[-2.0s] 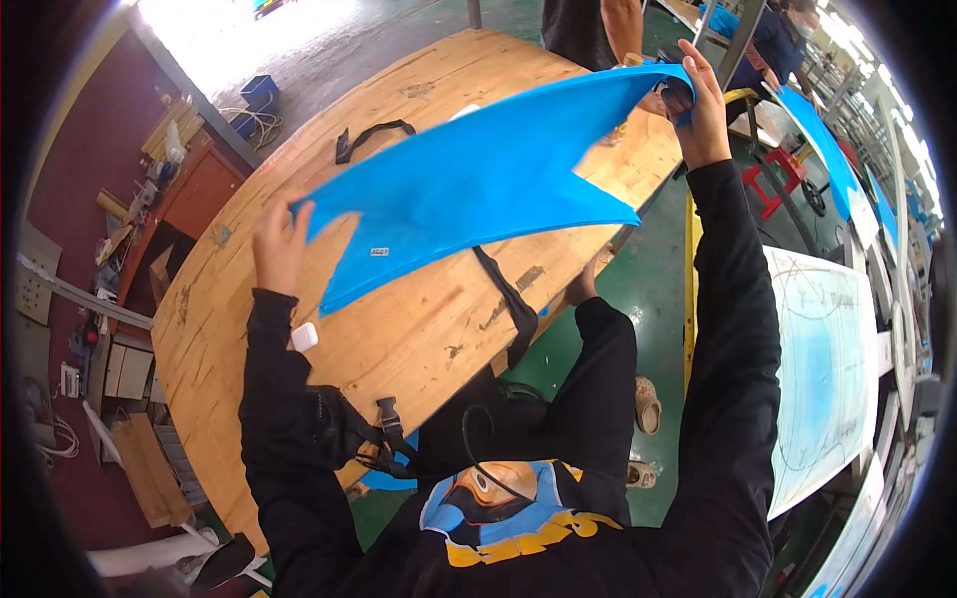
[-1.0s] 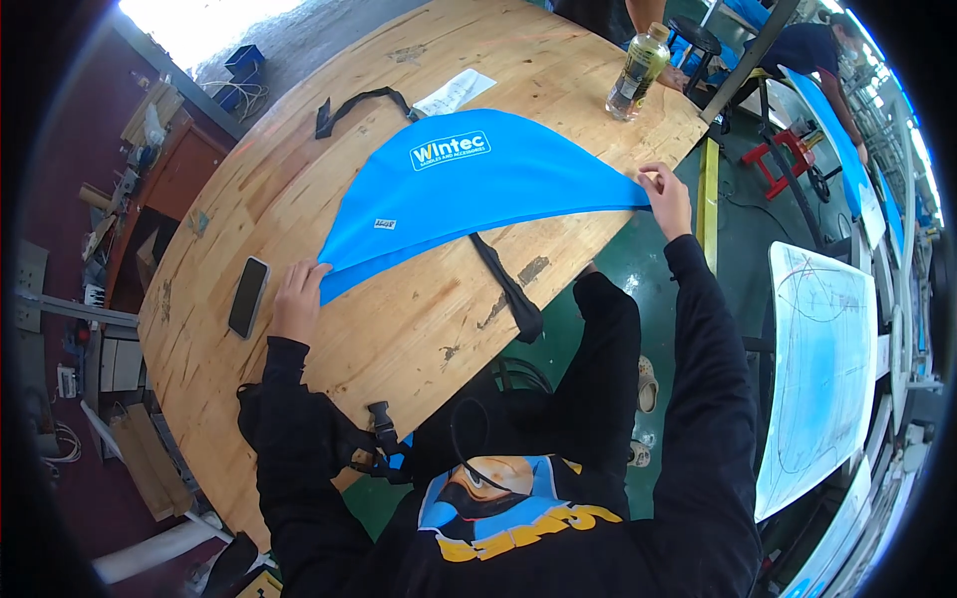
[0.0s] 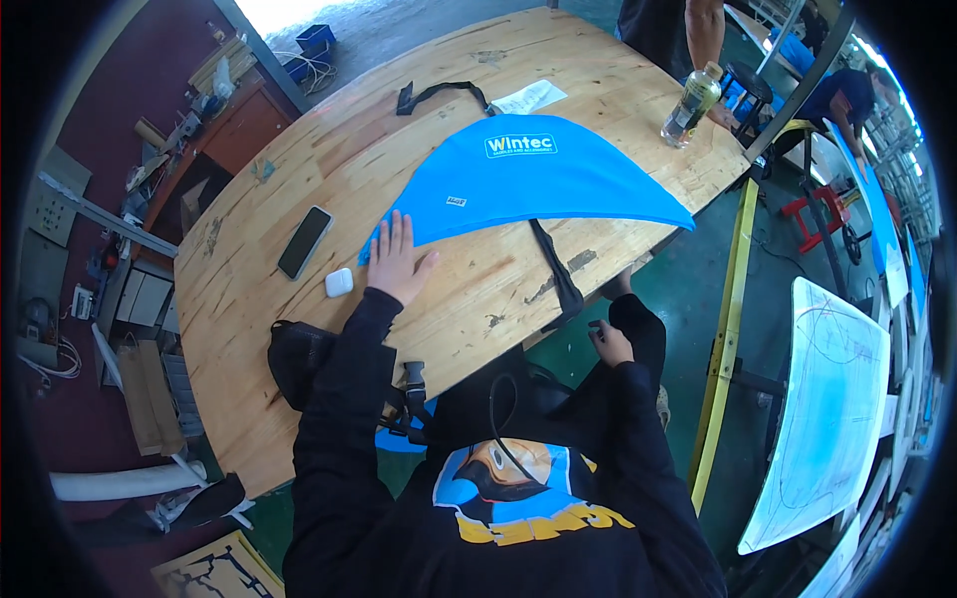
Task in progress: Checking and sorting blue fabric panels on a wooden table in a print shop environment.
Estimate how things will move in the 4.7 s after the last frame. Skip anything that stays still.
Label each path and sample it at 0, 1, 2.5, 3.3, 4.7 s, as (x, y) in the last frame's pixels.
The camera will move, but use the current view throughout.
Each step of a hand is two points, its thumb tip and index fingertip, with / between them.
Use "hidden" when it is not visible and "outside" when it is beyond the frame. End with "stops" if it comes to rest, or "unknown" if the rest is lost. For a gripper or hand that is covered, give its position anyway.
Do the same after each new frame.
blue Wintec fabric panel: hidden hidden (797, 451) (902, 337) (704, 322)
left hand: (430, 255)/(399, 217) (367, 250)/(365, 245) (387, 268)/(384, 228) (604, 254)/(631, 198) (475, 331)/(473, 319)
right hand: (588, 333)/(590, 323) (580, 330)/(582, 320) (755, 561)/(753, 569) unknown

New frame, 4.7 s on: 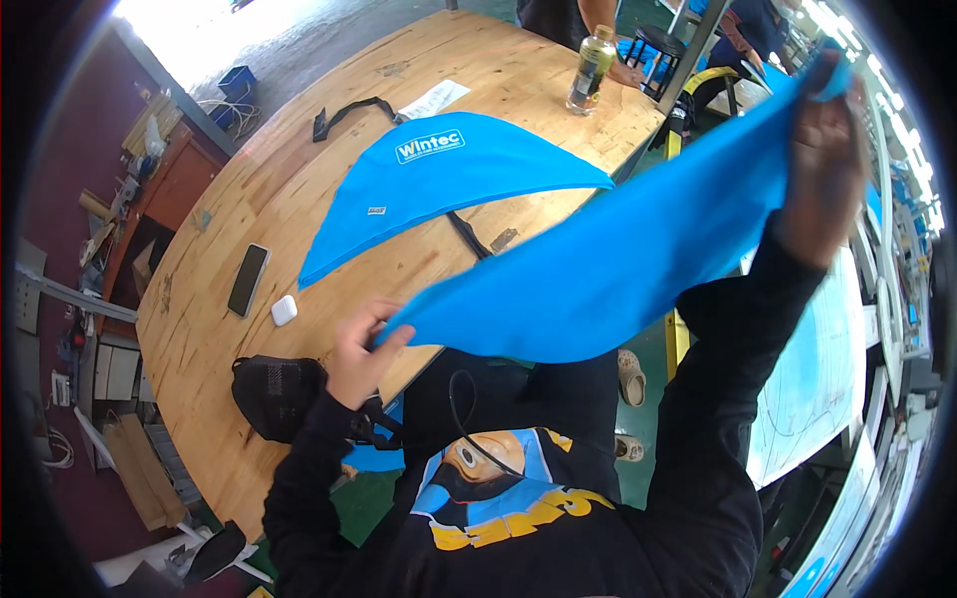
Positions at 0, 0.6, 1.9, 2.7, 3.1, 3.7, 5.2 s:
blue Wintec fabric panel: (613, 262) (430, 109) (428, 115) (445, 169) stops
left hand: (409, 326)/(406, 315) (295, 205)/(287, 199) (262, 170)/(255, 167) (296, 274)/(296, 267) (340, 227)/(338, 213) (398, 231)/(391, 194) (383, 210)/(381, 176)
right hand: (847, 98)/(835, 67) (600, 76)/(591, 68) (579, 34)/(573, 28) (599, 164)/(600, 159) (546, 135)/(544, 133) (523, 123)/(526, 117) (762, 480)/(769, 480)

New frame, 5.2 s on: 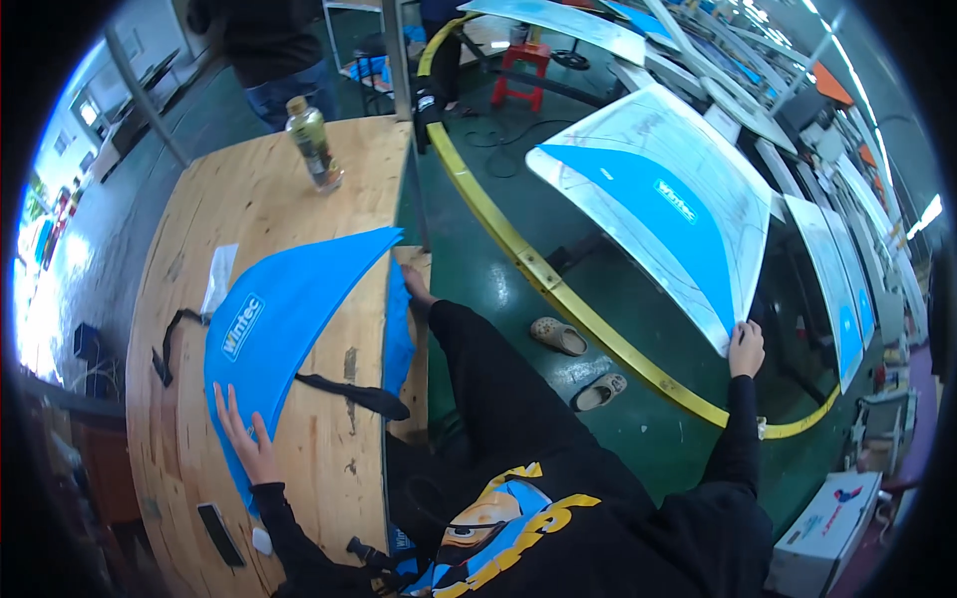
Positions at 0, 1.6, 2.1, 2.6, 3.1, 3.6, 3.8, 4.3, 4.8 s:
blue Wintec fabric panel: (665, 217) (523, 257) (492, 347) (216, 292) (272, 322) stops
left hand: (251, 412)/(227, 386) (418, 461)/(414, 451) (342, 538)/(328, 537) (155, 465)/(149, 462) (237, 483)/(237, 470) (247, 502)/(246, 492) (242, 504)/(238, 494) (244, 411)/(218, 391) unknown
right hand: (737, 327)/(742, 322) (819, 156)/(765, 3) (730, 102)/(678, 23) (334, 79)/(314, 69) (379, 209)/(369, 206) (403, 222)/(397, 212) (427, 229)/(424, 214) (304, 339)/(285, 319) (322, 283)/(309, 256)

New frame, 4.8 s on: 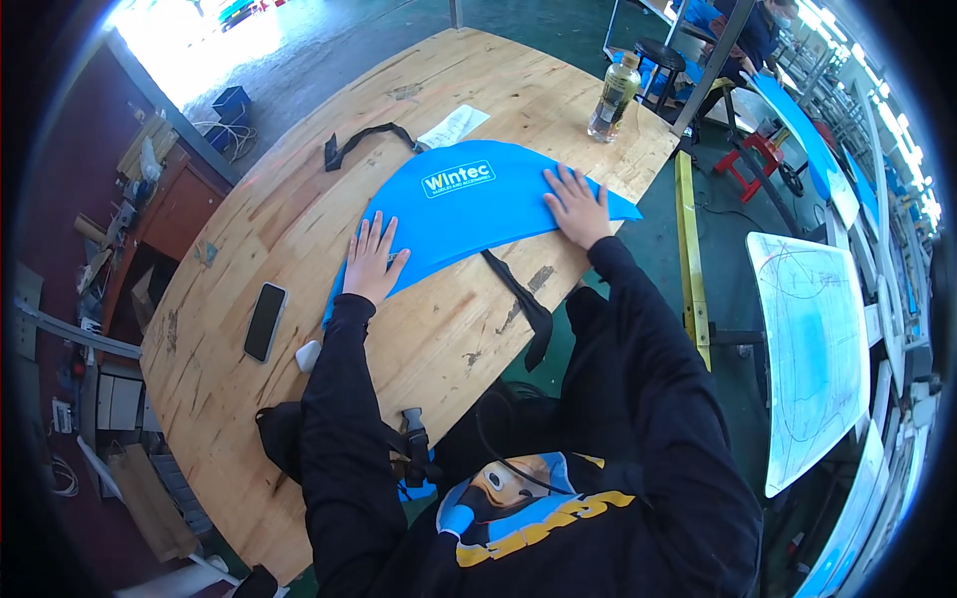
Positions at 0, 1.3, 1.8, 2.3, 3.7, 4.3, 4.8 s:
blue Wintec fabric panel: (834, 568) (834, 568) (834, 568) (834, 568) (834, 568) (834, 568) (802, 368)
right hand: (546, 199)/(549, 172) (586, 312)/(598, 300) (596, 315)/(608, 306) (597, 316)/(608, 307) (598, 315)/(608, 306) (753, 342)/(753, 327) (794, 463)/(799, 467)

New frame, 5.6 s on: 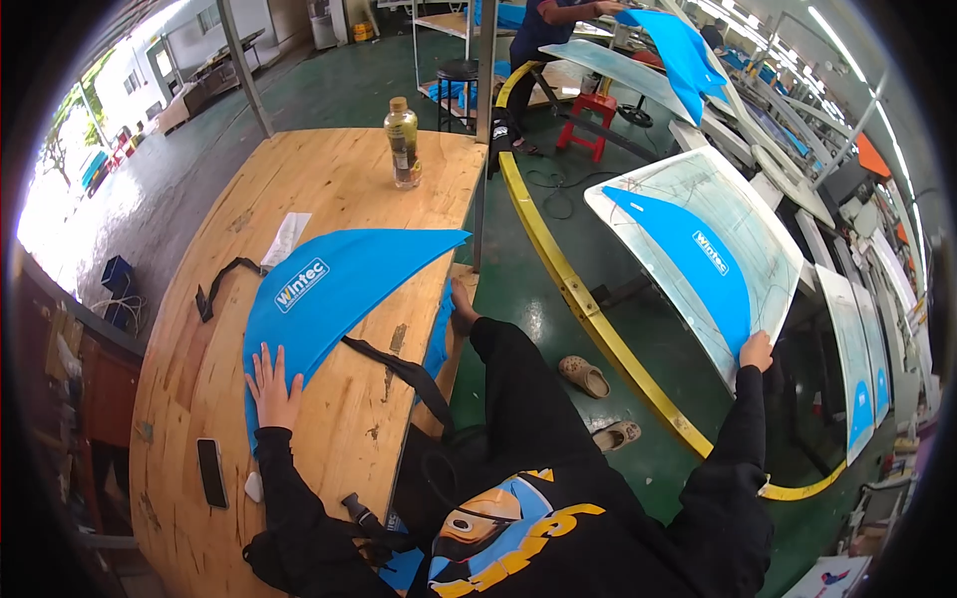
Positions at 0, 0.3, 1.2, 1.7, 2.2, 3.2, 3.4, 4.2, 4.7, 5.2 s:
blue Wintec fabric panel: (697, 260) (697, 246) (654, 318) (709, 312) (325, 332) (298, 299) (301, 299) (304, 310) stops
left hand: (296, 376)/(277, 347) (372, 339)/(361, 299) (461, 289)/(440, 273) (408, 399)/(406, 389) (238, 427)/(235, 416) (255, 430)/(257, 421) (255, 435)/(256, 430) (259, 445)/(254, 443) (263, 451)/(255, 446) (268, 454)/(258, 447)
right hand: (752, 337)/(758, 337) (749, 235)/(749, 225) (652, 151)/(650, 104) (752, 99)/(743, 65) (429, 123)/(423, 118) (423, 216)/(429, 212) (446, 211)/(454, 208) (503, 332)/(503, 325) stops

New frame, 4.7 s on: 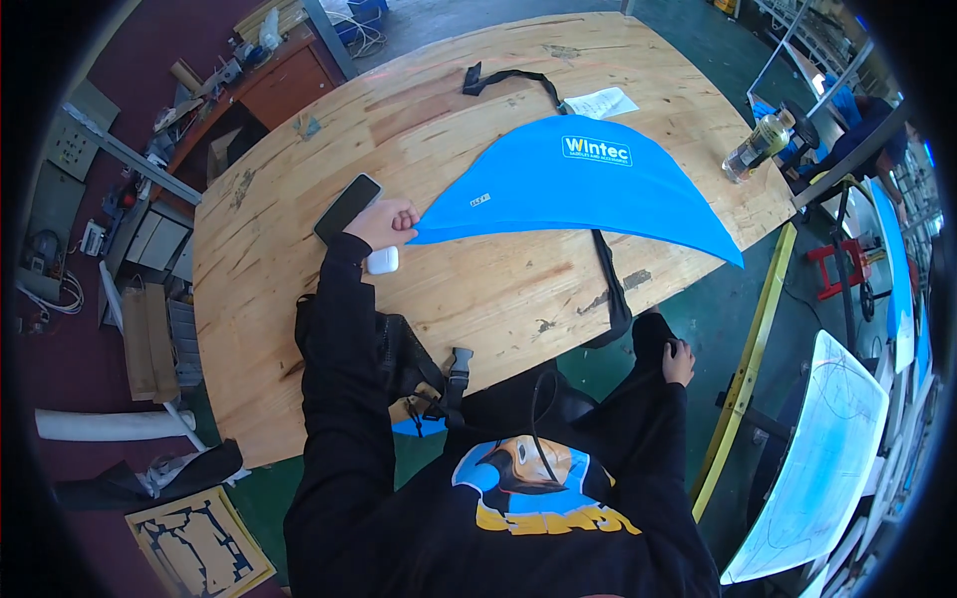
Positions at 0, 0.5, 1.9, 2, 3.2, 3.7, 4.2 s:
blue Wintec fabric panel: hidden hidden (806, 471) (807, 472) (894, 392) (869, 434) (762, 432)
left hand: (414, 236)/(411, 226) (417, 244)/(413, 230) (428, 236)/(416, 229) (427, 235)/(416, 229) (773, 388)/(814, 335) (723, 295)/(721, 259) (608, 413)/(610, 393)
right hand: (666, 344)/(672, 341) (664, 342)/(669, 339) (770, 546)/(761, 560) (770, 542)/(762, 556) (902, 397)/(913, 370) (912, 406)/(925, 343) (921, 345)/(925, 284)

